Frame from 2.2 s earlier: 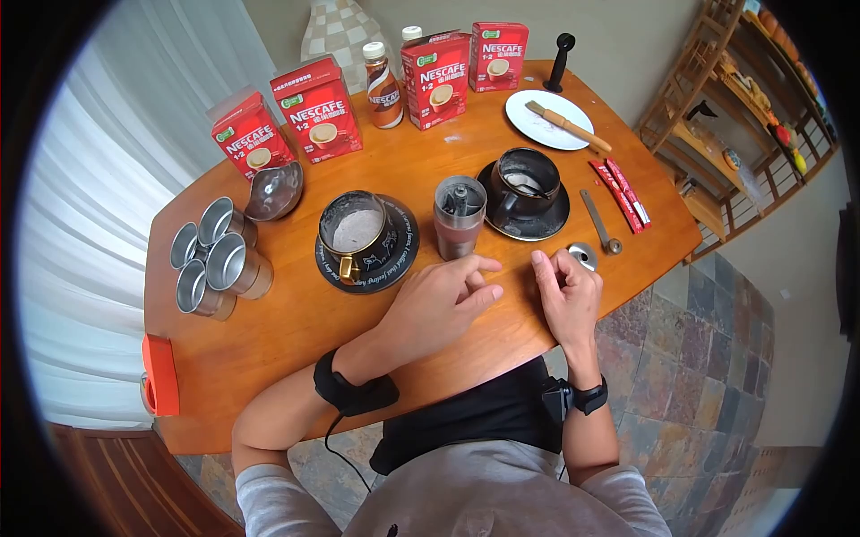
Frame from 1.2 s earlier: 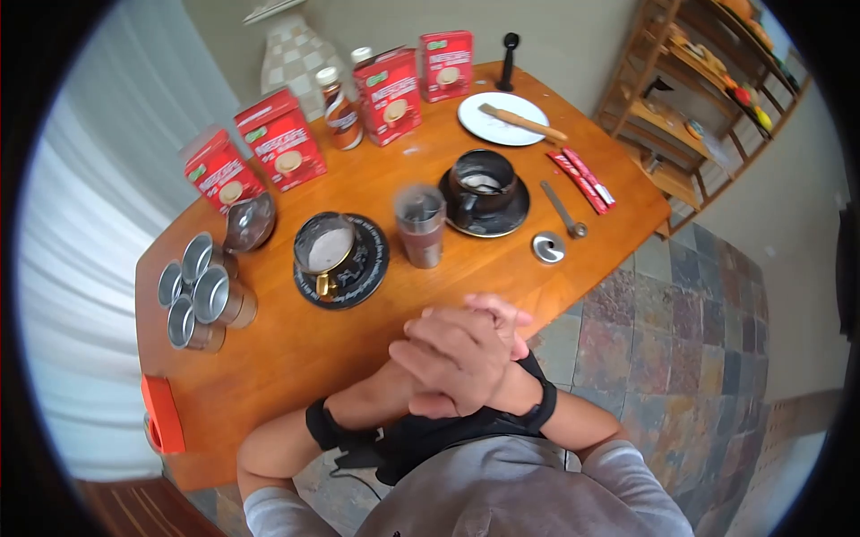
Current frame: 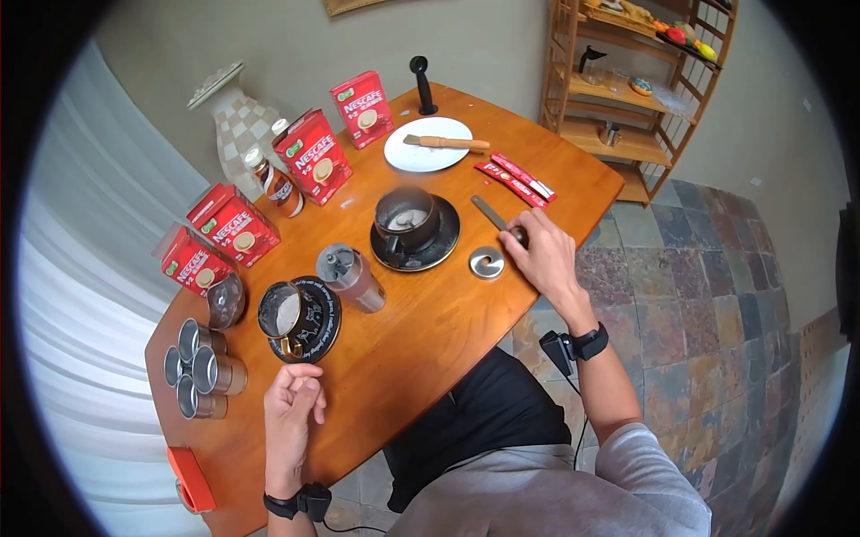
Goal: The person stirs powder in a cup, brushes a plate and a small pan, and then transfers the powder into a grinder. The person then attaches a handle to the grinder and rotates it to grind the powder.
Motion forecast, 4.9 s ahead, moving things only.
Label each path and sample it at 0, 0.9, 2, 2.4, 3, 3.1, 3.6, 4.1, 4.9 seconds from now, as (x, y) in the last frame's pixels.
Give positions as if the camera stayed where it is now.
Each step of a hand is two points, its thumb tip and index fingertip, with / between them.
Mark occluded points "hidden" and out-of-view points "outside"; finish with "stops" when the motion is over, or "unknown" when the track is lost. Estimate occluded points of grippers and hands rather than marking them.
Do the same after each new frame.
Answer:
small black spoon: (410, 222) (410, 222) (410, 222) (410, 222) (404, 223) (403, 224) hidden hidden (270, 313)
left hand: (314, 378)/(318, 371) (316, 362)/(319, 358) (260, 343)/(260, 343) (270, 344)/(267, 342) (268, 342)/(274, 340) (266, 340)/(274, 340) (267, 340)/(272, 335) (265, 326)/(266, 320) (255, 304)/(273, 297)
right hand: (505, 234)/(518, 230) (505, 221)/(515, 220) (368, 312)/(376, 262) (357, 300)/(367, 254) (413, 220)/(424, 209) (404, 229)/(413, 222) (408, 177)/(421, 180) (405, 184)/(416, 191) (277, 318)/(268, 311)

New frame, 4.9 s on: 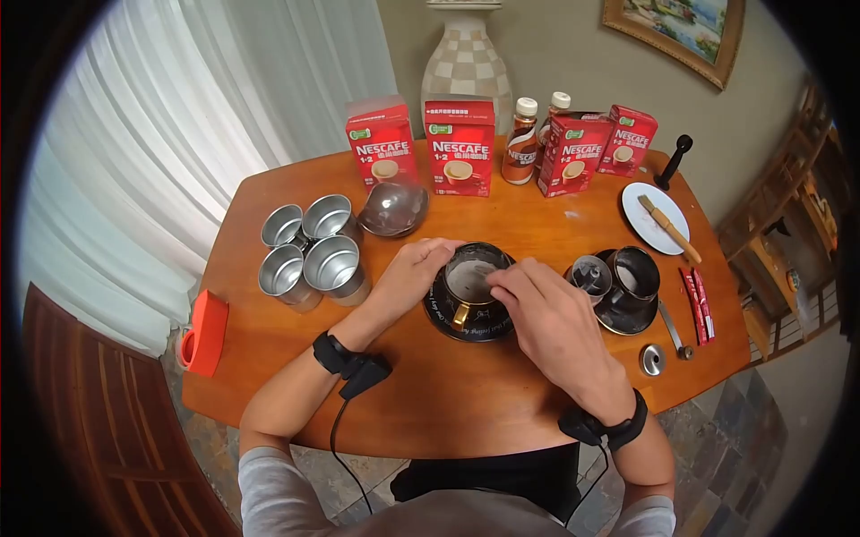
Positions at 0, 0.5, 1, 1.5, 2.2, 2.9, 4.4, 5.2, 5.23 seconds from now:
small black spoon: (485, 278) (491, 302) hidden hidden (497, 316) (490, 297) (501, 296) (487, 307) (489, 300)
left hand: (451, 246)/(467, 250) (464, 282)/(475, 276) (469, 276)/(478, 282) stops
right hand: (506, 296)/(506, 284) (502, 309)/(499, 295) (524, 345)/(504, 317) (509, 334)/(492, 305) (522, 329)/(510, 307) (511, 329)/(496, 305) (502, 292)/(506, 289) (502, 323)/(498, 308) (502, 318)/(498, 303)

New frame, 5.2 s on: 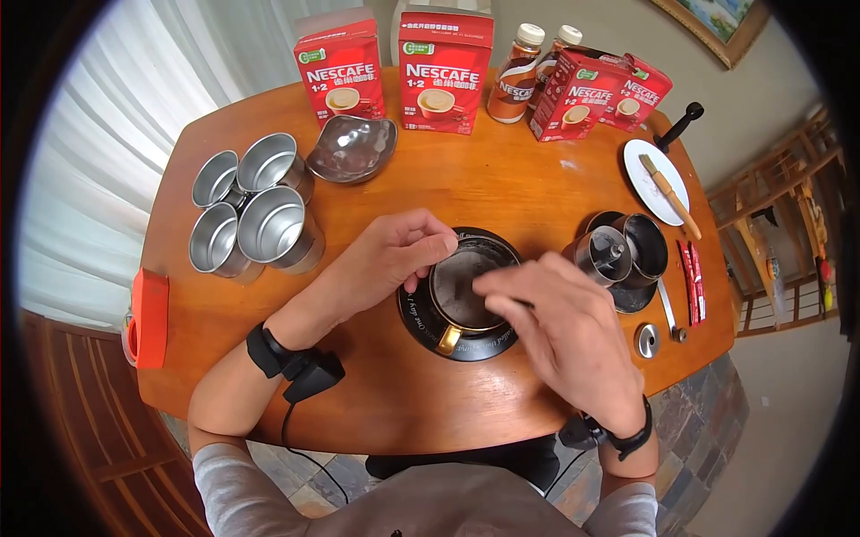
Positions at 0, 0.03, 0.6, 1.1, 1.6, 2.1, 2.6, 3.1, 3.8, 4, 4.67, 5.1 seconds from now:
small black spoon: (477, 287) (480, 278) (484, 308) (483, 290) (479, 291) (469, 280) (473, 293) (497, 275) (484, 266) (473, 305) (482, 289) (496, 298)
right hand: (498, 313)/(496, 296) (499, 306)/(496, 288) (506, 330)/(493, 307) (508, 317)/(503, 297) (503, 320)/(499, 302) (514, 297)/(492, 282) (509, 299)/(505, 292) (504, 262)/(523, 268) (492, 276)/(498, 265) (494, 308)/(491, 291) (502, 315)/(494, 288) (510, 319)/(510, 301)

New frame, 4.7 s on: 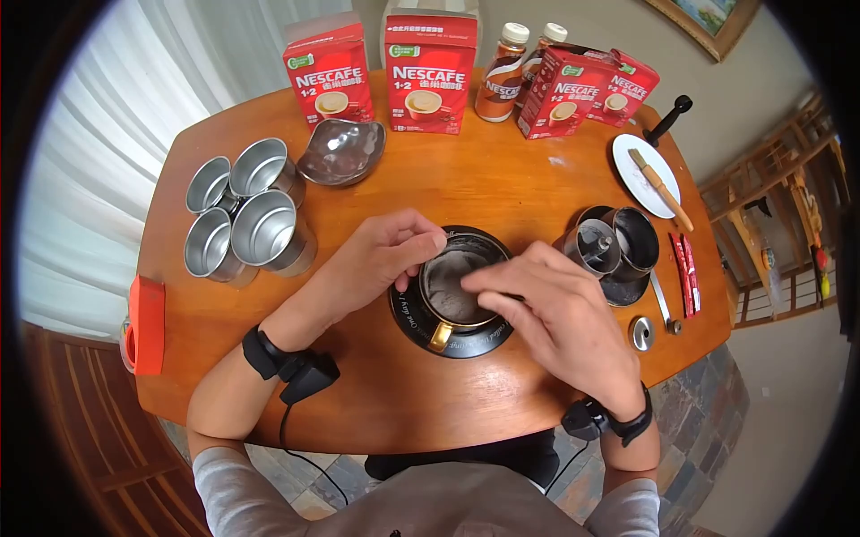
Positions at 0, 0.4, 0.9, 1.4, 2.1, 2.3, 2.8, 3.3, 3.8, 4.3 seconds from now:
small black spoon: (469, 283) (481, 292) (476, 293) (478, 295) (478, 289) (494, 287) (477, 274) stops
left hand: (439, 238)/(441, 246) (440, 237)/(443, 244) (443, 237)/(442, 248) (439, 236)/(443, 244) (436, 236)/(438, 243) (435, 236)/(437, 243) (426, 236)/(423, 246) (369, 310)/(368, 293) (432, 381)/(446, 364) (586, 415)/(598, 410)
right hand: (492, 309)/(482, 283) (500, 314)/(499, 296) (492, 322)/(489, 302) (500, 326)/(497, 310) (498, 330)/(504, 306) (510, 337)/(529, 296) (538, 376)/(550, 371) (484, 359)/(502, 359) (519, 381)/(533, 367) (621, 386)/(608, 374)

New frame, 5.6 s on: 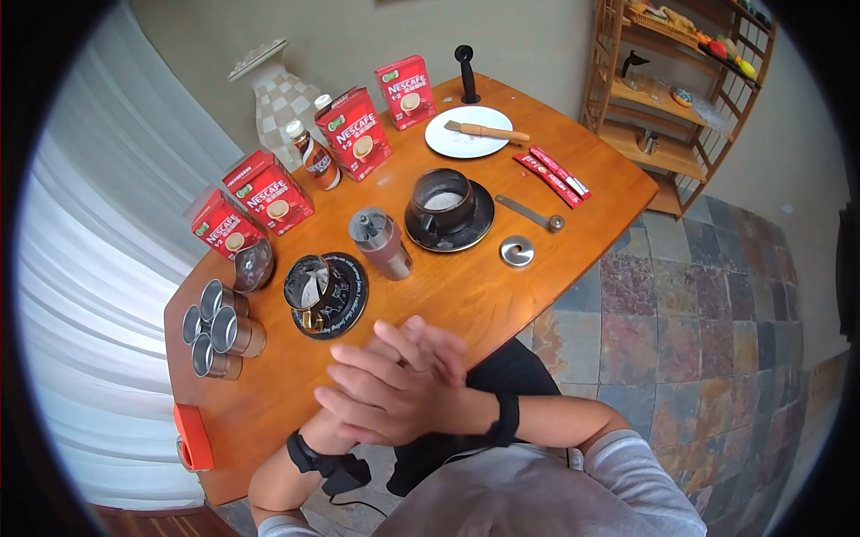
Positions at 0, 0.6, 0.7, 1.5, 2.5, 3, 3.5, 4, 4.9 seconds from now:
left hand: (396, 320)/(441, 334) (392, 343)/(422, 339) (386, 347)/(400, 337) (380, 322)/(386, 324) (382, 333)/(383, 327) (380, 334)/(383, 328) (375, 330)/(381, 327) (376, 325)/(381, 324) (379, 324)/(383, 327)
right hand: (343, 415)/(329, 380) (451, 279)/(467, 302) (456, 274)/(473, 301) (439, 267)/(463, 293) (432, 319)/(461, 315) (430, 325)/(458, 318) (431, 299)/(459, 305) (432, 287)/(459, 303) (438, 276)/(459, 302)

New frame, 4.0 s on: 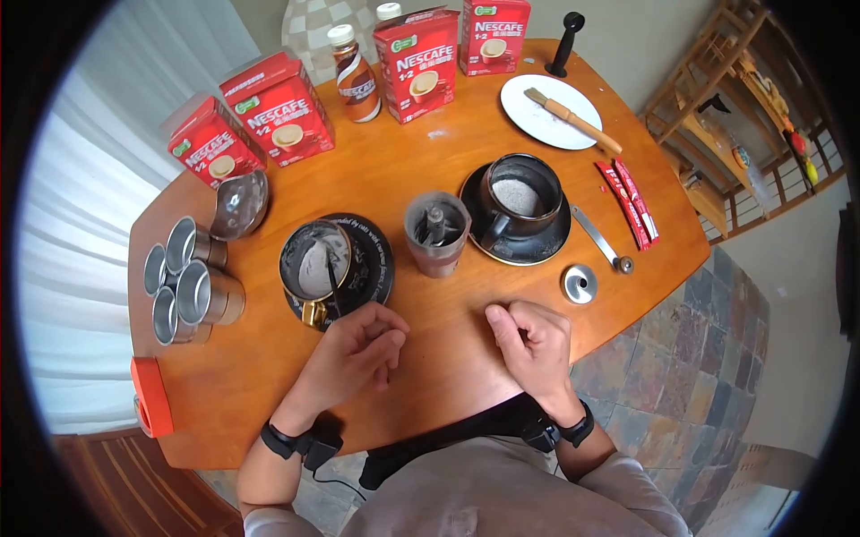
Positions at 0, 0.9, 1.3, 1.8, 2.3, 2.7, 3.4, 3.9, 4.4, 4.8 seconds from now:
left hand: (400, 335)/(404, 332) (405, 337)/(408, 338) (406, 339)/(409, 340) (406, 337)/(409, 340) (404, 338)/(408, 337) (409, 343)/(386, 356) (379, 385)/(374, 383) (299, 295)/(294, 325) (318, 300)/(311, 318) (319, 304)/(316, 322)
right hand: (486, 311)/(511, 337) (497, 300)/(508, 331) (500, 299)/(510, 330) (499, 299)/(510, 332) (499, 298)/(510, 332) (500, 296)/(509, 331) (496, 298)/(508, 333) (479, 311)/(506, 337) (331, 323)/(360, 316) (331, 298)/(362, 304)

